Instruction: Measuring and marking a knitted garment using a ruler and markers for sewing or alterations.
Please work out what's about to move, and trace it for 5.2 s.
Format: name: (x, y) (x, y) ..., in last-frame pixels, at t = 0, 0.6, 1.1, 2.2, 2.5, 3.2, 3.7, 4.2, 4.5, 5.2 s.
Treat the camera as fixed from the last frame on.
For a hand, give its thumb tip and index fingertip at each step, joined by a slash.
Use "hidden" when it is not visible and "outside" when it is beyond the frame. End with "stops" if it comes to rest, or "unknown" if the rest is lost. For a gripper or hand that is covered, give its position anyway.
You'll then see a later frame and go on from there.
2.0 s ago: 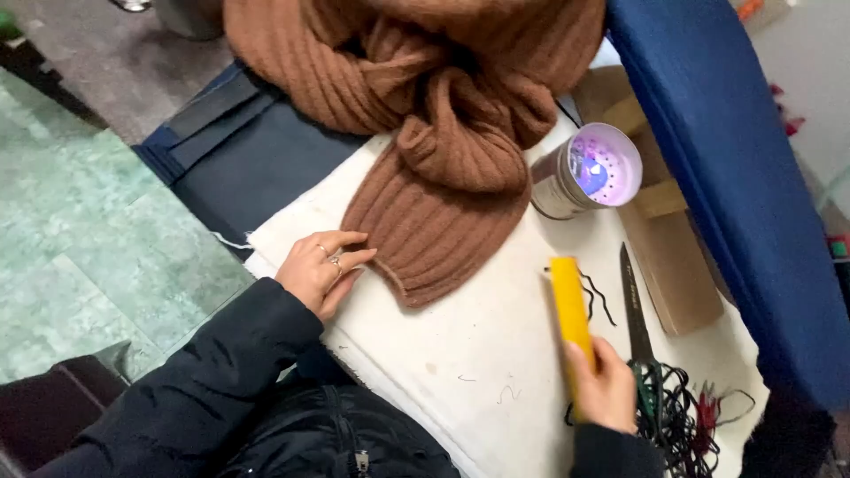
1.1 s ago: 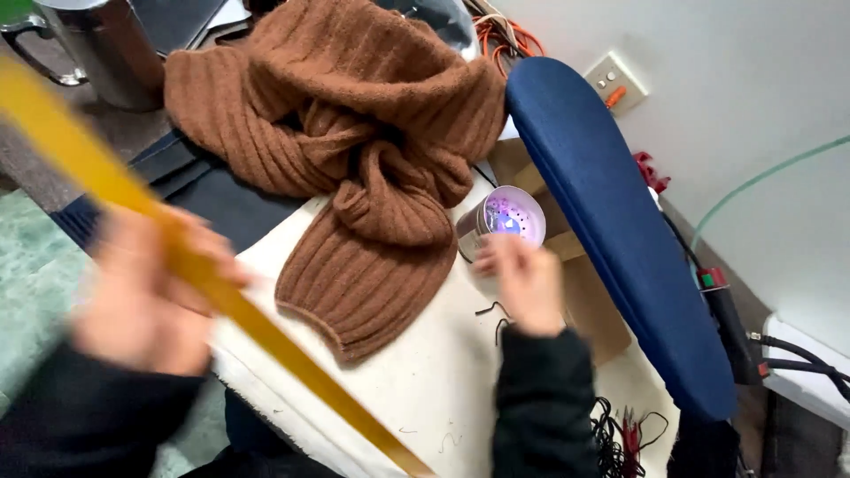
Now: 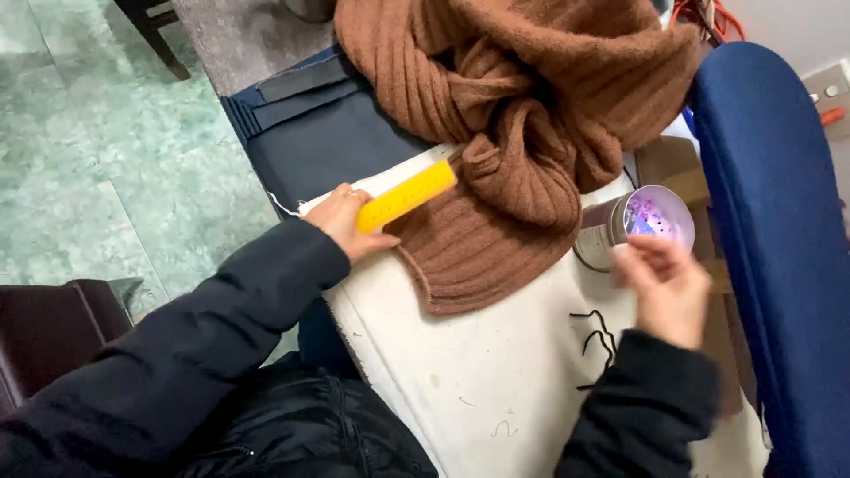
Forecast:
long yellow ruler: (396, 200) (422, 160) (364, 181) (351, 213) (355, 221) (361, 229) (363, 229) (364, 227) stops
small white tailor's chalk: (619, 247) (457, 283) (460, 239) (416, 195) (416, 198) (420, 193) (421, 195) (421, 195) (417, 193) (404, 191)
left hand: (397, 242)/(372, 208) (417, 218)/(391, 170) (368, 209)/(340, 190) (330, 231)/(334, 198) (340, 234)/(341, 202) (345, 243)/(347, 215) (347, 243)/(350, 214) (347, 241)/(350, 212) (347, 239)/(350, 211) (351, 241)/(355, 205)
right hand: (611, 252)/(626, 239) (458, 284)/(455, 277) (464, 237)/(460, 232) (418, 198)/(416, 190) (417, 198)/(416, 193) (425, 192)/(424, 188) (425, 194)/(425, 188) (424, 199)/(423, 187) (418, 194)/(419, 186) (410, 192)/(412, 191)

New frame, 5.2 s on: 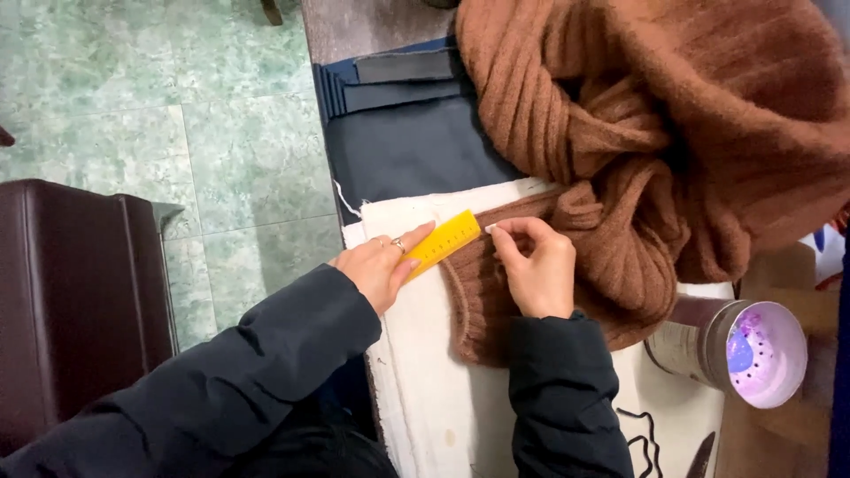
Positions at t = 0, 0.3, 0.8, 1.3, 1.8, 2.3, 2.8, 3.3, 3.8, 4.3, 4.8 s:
long yellow ruler: (436, 246) (437, 246) (436, 245) (436, 248) (409, 239) (259, 296) (436, 222) (460, 247) stops
tin can with purple perforated top: (730, 348) (730, 348) (730, 348) (730, 348) (730, 348) (730, 348) (730, 348) (730, 348) (742, 382) outside outside
small white tailor's chalk: (490, 227) (485, 222) (478, 217) (480, 222) (518, 250) (596, 322) (687, 405) (638, 367) (624, 393) (611, 419) (614, 420)
silver razor blade: hidden hidden hidden hidden hidden hidden (762, 352) (762, 352) (762, 352) (762, 352) (608, 420)
left hand: (414, 262)/(429, 223) (415, 263)/(432, 223) (417, 262)/(433, 222) (418, 265)/(434, 226) (391, 249)/(409, 214) (444, 313)/(459, 294) (560, 382)/(581, 373) (644, 370)/(643, 358) (613, 353)/(618, 340) (617, 432)/(619, 417) (609, 429)/(621, 408)
right hand: (497, 230)/(498, 229) (491, 225)/(492, 226) (483, 220)/(487, 223) (488, 228)/(491, 232) (526, 253)/(523, 253) (598, 330)/(597, 328) (678, 408)/(696, 394) (723, 397)/(750, 394) (704, 379)/(821, 366) outside/(732, 471) (616, 453)/(644, 438)

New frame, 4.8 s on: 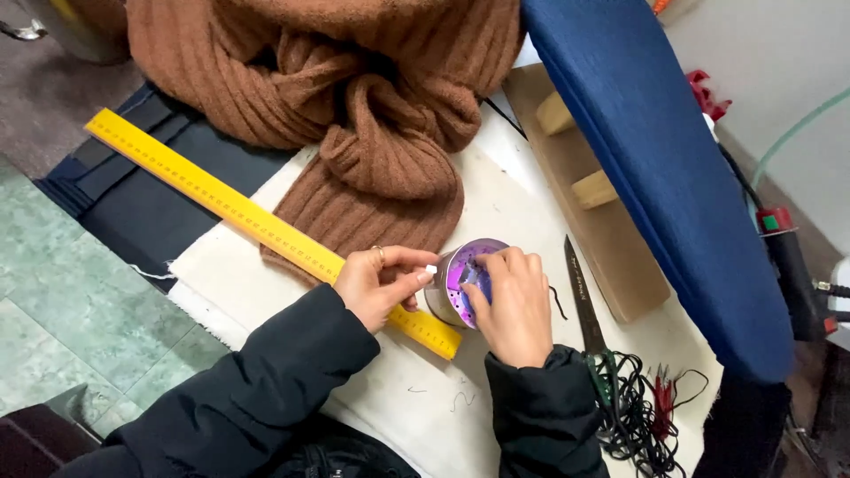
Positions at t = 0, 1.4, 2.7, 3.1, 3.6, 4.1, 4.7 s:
small white tailor's chalk: (432, 270) (464, 291) (486, 288) stops
silver razor blade: (471, 274) (475, 282) (477, 302) (476, 304) (490, 300) (476, 304) (475, 303)
left hand: (429, 278)/(434, 258) (462, 294)/(466, 282) (481, 294)/(490, 277) (479, 295)/(486, 279) stops
right hand: (469, 291)/(478, 267) (477, 294)/(473, 285) (490, 305)/(484, 315) (490, 305)/(486, 314) (499, 302)/(497, 313) (490, 303)/(486, 314) (488, 304)/(485, 313)

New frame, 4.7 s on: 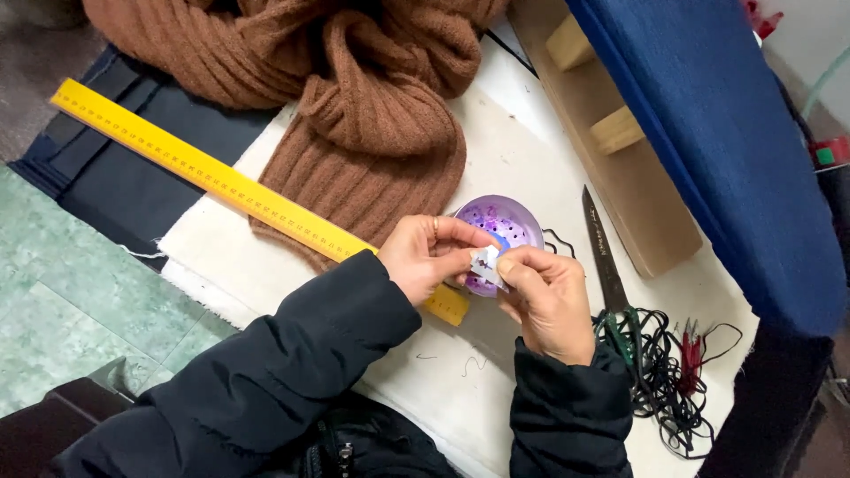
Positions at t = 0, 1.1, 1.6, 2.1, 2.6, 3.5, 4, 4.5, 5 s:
silver razor blade: (486, 267) (492, 266) (488, 268) (487, 267) (505, 251) (486, 263) stops
right hand: (499, 268)/(496, 278) (504, 263)/(502, 274) (500, 265)/(496, 276) (500, 264)/(496, 275) (518, 252)/(516, 260) (497, 266)/(490, 277) stops

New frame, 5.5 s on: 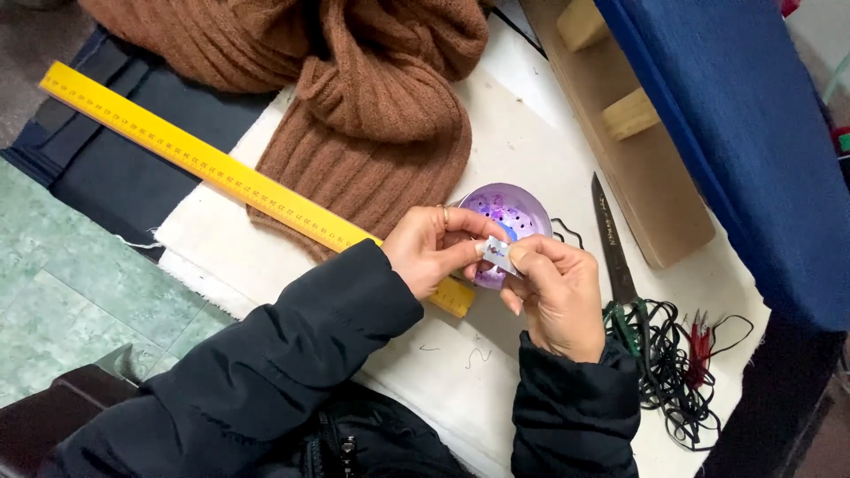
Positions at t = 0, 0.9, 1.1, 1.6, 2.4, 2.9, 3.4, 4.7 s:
long yellow ruler: (258, 189) (258, 189) (258, 189) (258, 189) (258, 189) (258, 189) (258, 189) (225, 193)
small white tailor's chalk: (494, 240) (497, 242) (496, 242) (497, 241) (496, 242) (501, 242) (507, 241) (445, 257)
silver razor blade: (499, 255) (493, 259) (492, 261) (494, 260) (494, 259) (540, 229) hidden (569, 137)
left hand: (486, 250)/(500, 235) (486, 247)/(502, 234) (489, 249)/(504, 235) (487, 248)/(501, 233) (489, 249)/(502, 233) (490, 232)/(515, 206) (502, 242)/(514, 219) (393, 271)/(392, 228)
right hand: (511, 255)/(508, 266) (505, 260)/(500, 271) (507, 258)/(503, 268) (505, 258)/(501, 269) (507, 258)/(502, 268) (550, 243)/(537, 252) (502, 248)/(503, 231) (445, 260)/(447, 259)

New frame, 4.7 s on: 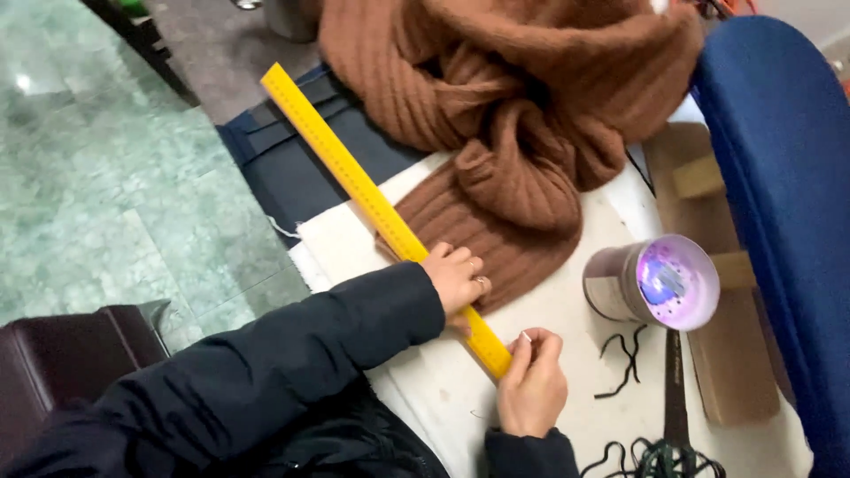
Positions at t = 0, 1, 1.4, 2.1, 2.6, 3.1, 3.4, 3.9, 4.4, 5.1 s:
long yellow ruler: (388, 223) (349, 230) (358, 231) (360, 233) (358, 230) (360, 227) (358, 226) (359, 230) (339, 237) (373, 246)
small white tailor's chalk: (526, 337) (425, 172) (428, 176) (425, 186) (409, 194) (396, 197) (393, 196) (417, 197) (445, 197) (424, 208)
left hand: (470, 331)/(480, 293) (350, 246)/(343, 236) (358, 245)/(350, 233) (359, 247)/(350, 235) (357, 247)/(349, 231) (360, 245)/(350, 230) (359, 245)/(349, 230) (360, 247)/(351, 232) (337, 248)/(328, 235) (369, 256)/(362, 244)
right hand: (526, 340)/(527, 340) (426, 172)/(430, 167) (428, 179)/(430, 172) (424, 187)/(430, 178) (415, 196)/(415, 185) (403, 195)/(399, 193) (401, 195)/(397, 194) (406, 197)/(401, 201) (452, 199)/(451, 191) (432, 210)/(431, 202)

